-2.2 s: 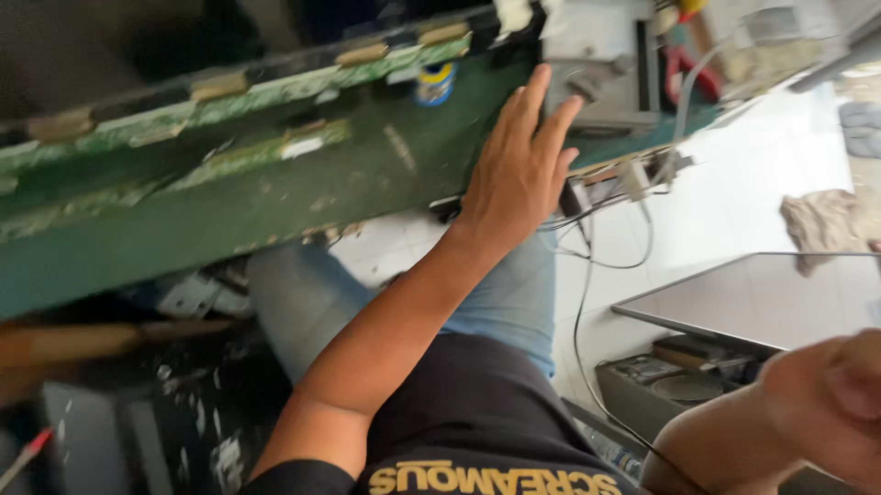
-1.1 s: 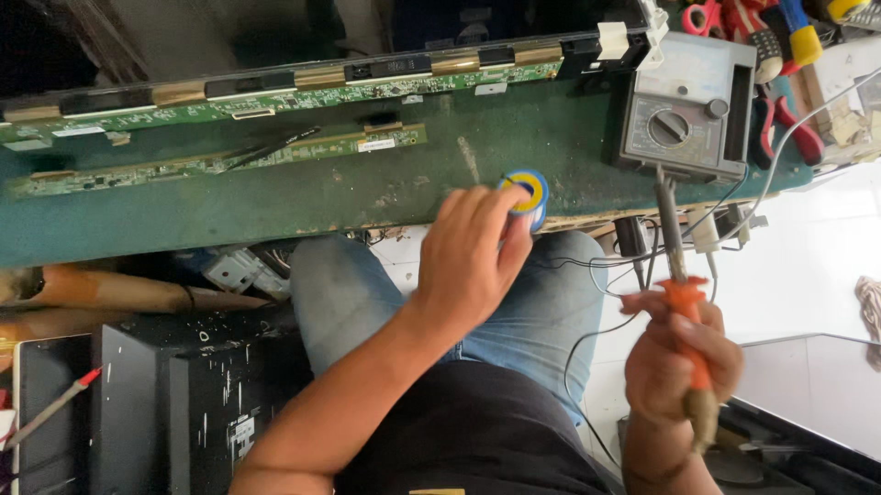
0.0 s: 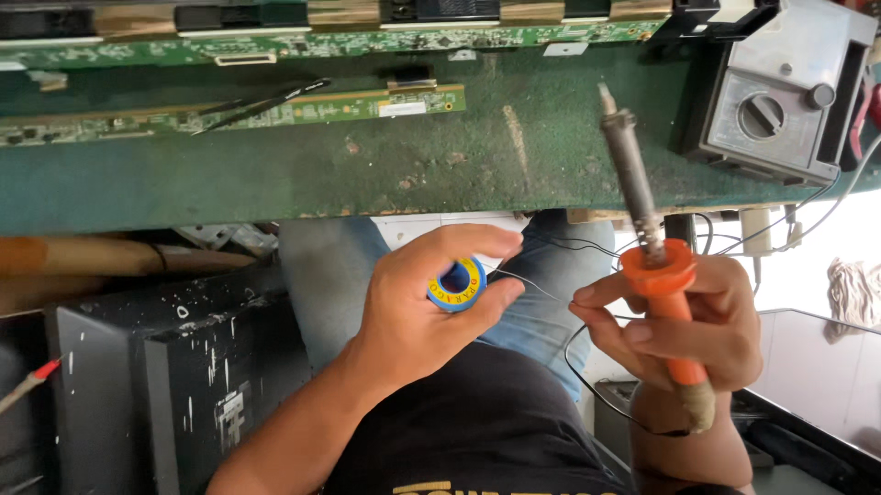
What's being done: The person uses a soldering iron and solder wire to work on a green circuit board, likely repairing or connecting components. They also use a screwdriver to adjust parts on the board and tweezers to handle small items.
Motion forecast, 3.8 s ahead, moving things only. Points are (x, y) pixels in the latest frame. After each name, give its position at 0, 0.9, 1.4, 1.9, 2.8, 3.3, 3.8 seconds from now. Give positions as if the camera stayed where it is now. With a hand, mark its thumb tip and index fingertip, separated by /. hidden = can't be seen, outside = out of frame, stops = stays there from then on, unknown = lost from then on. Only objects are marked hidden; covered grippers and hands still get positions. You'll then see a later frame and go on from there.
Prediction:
orange-handled soldering iron: (658, 268) (677, 140) (653, 139) (647, 138) stops
blue solder wire spool with yellow label: (456, 282) (425, 131) stops
left hand: (517, 285)/(509, 248) (482, 98)/(470, 106) stops
right hand: (582, 317)/(625, 330) (701, 151)/(723, 149) (672, 153)/(690, 150) (666, 151)/(683, 151) (661, 153)/(680, 153) stops

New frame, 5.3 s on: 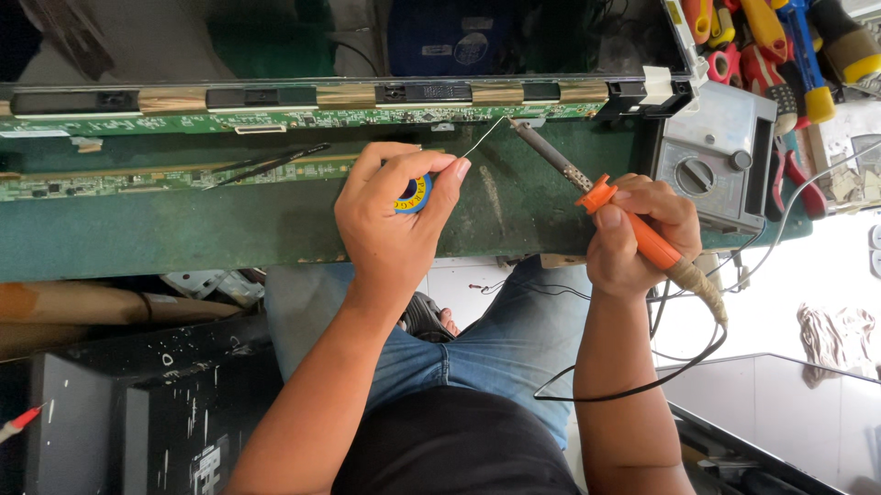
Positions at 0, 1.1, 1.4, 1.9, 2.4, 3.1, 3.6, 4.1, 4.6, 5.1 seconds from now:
blue solder wire spool with yellow label: (410, 191) (412, 193) (415, 193) (417, 191) (416, 188) (412, 219) (278, 228) (271, 217) stops
black tweezers: (266, 165) (266, 165) (266, 165) (266, 165) (266, 165) (266, 165) (266, 165) (266, 165) (235, 179) (87, 293)
left hand: (461, 163)/(449, 163) (463, 164)/(450, 164) (464, 165)/(452, 165) (465, 164)/(453, 161) (466, 161)/(454, 162) (445, 206)/(444, 188) (320, 225)/(304, 218) (191, 157)/(208, 152) (232, 180)/(224, 168) (116, 291)/(84, 272)

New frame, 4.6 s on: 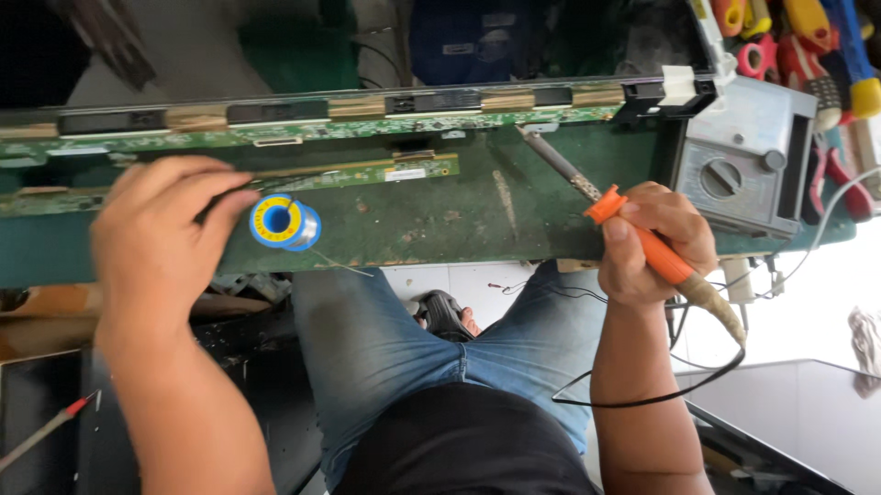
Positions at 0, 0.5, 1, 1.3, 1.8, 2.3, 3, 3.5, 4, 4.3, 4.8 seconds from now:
black tweezers: (252, 187) (118, 297) (423, 250) (464, 211) (470, 160) (471, 160) (475, 157) (475, 159) (475, 158) (474, 158) (472, 165)
left hand: (250, 187)/(243, 176) (144, 294)/(116, 277) (433, 250)/(431, 241) (471, 220)/(479, 188) (470, 167)/(464, 154) (472, 163)/(468, 159) (475, 162)/(469, 155) (476, 160)/(470, 157) (473, 158)/(468, 158) (472, 159)/(468, 158) (475, 173)/(469, 158)

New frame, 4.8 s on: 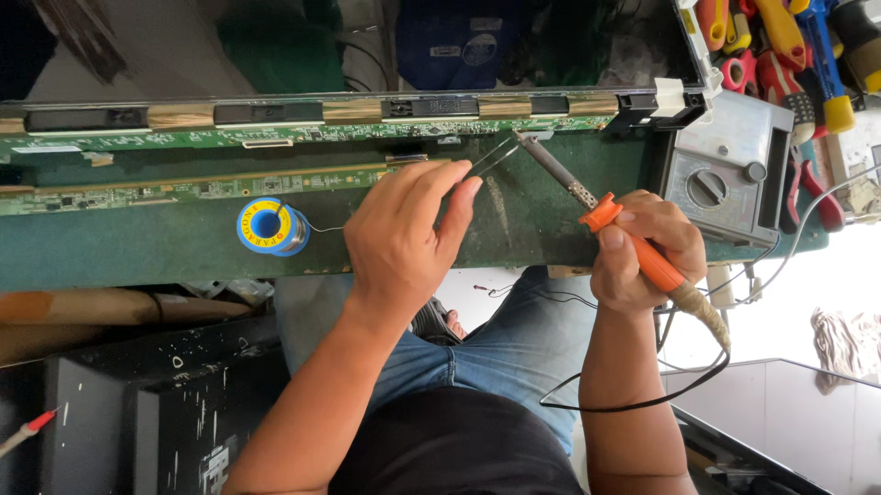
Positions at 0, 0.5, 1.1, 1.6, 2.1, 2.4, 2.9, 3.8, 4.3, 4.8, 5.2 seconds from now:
left hand: (474, 178)/(467, 163) (467, 183)/(460, 169) (472, 175)/(471, 154) (471, 175)/(471, 155) (473, 170)/(475, 149) (470, 168)/(473, 150) (466, 165)/(471, 152) (457, 167)/(472, 152) stops

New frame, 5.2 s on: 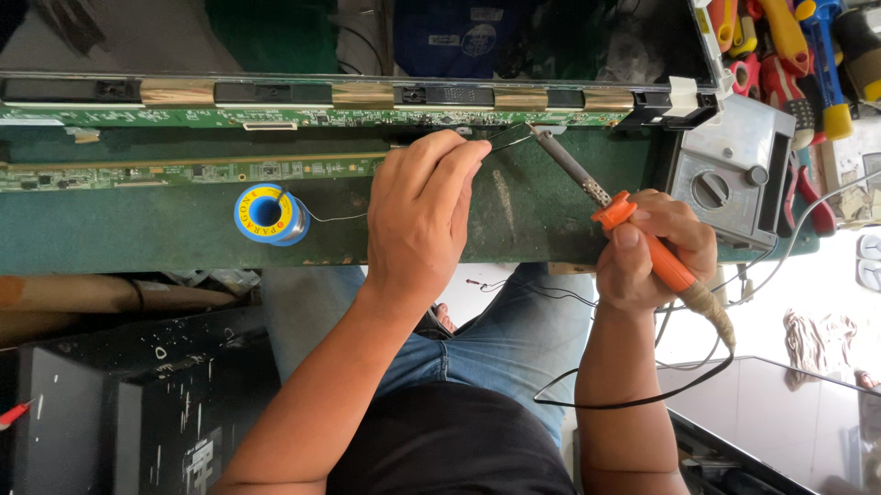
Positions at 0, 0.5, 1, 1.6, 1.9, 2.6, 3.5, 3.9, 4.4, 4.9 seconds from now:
blue solder wire spool with yellow label: (271, 214) (271, 214) (271, 214) (271, 214) (271, 214) (271, 214) (271, 214) (271, 214) (290, 216) (442, 184)
black tweezers: (486, 144) (485, 145) (484, 143) (484, 142) (485, 143) (484, 143) (483, 147) (441, 187) (435, 193) (435, 193)
left hand: (471, 160)/(486, 142) (470, 162)/(486, 148) (460, 158)/(489, 147) (462, 159)/(489, 144) (464, 159)/(488, 144) (466, 158)/(488, 143) (466, 166)/(487, 152) (435, 206)/(441, 190) (331, 221)/(283, 175) (489, 167)/(466, 160)

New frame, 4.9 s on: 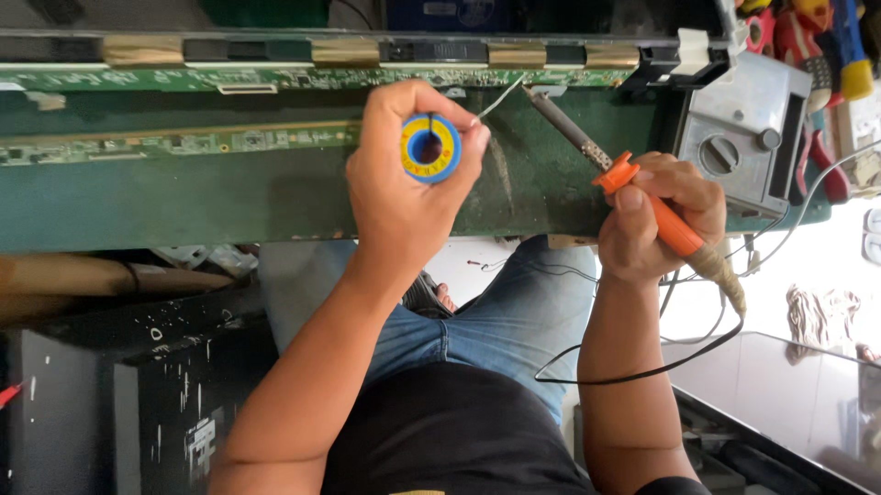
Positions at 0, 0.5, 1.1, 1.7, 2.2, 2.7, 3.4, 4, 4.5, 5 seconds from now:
blue solder wire spool with yellow label: (429, 147) (418, 145) (424, 140) (364, 182) (198, 170) (185, 170) stops
black tweezers: (420, 154) (420, 154) (420, 154) (420, 154) (420, 154) (422, 158) (478, 112) (469, 103) stops
left hand: (479, 128)/(453, 120) (471, 121)/(441, 114) (475, 114)/(444, 108) (422, 175)/(354, 152) (264, 149)/(196, 164) (422, 167)/(422, 158) (479, 123)/(481, 105) (468, 110)/(472, 90) stops

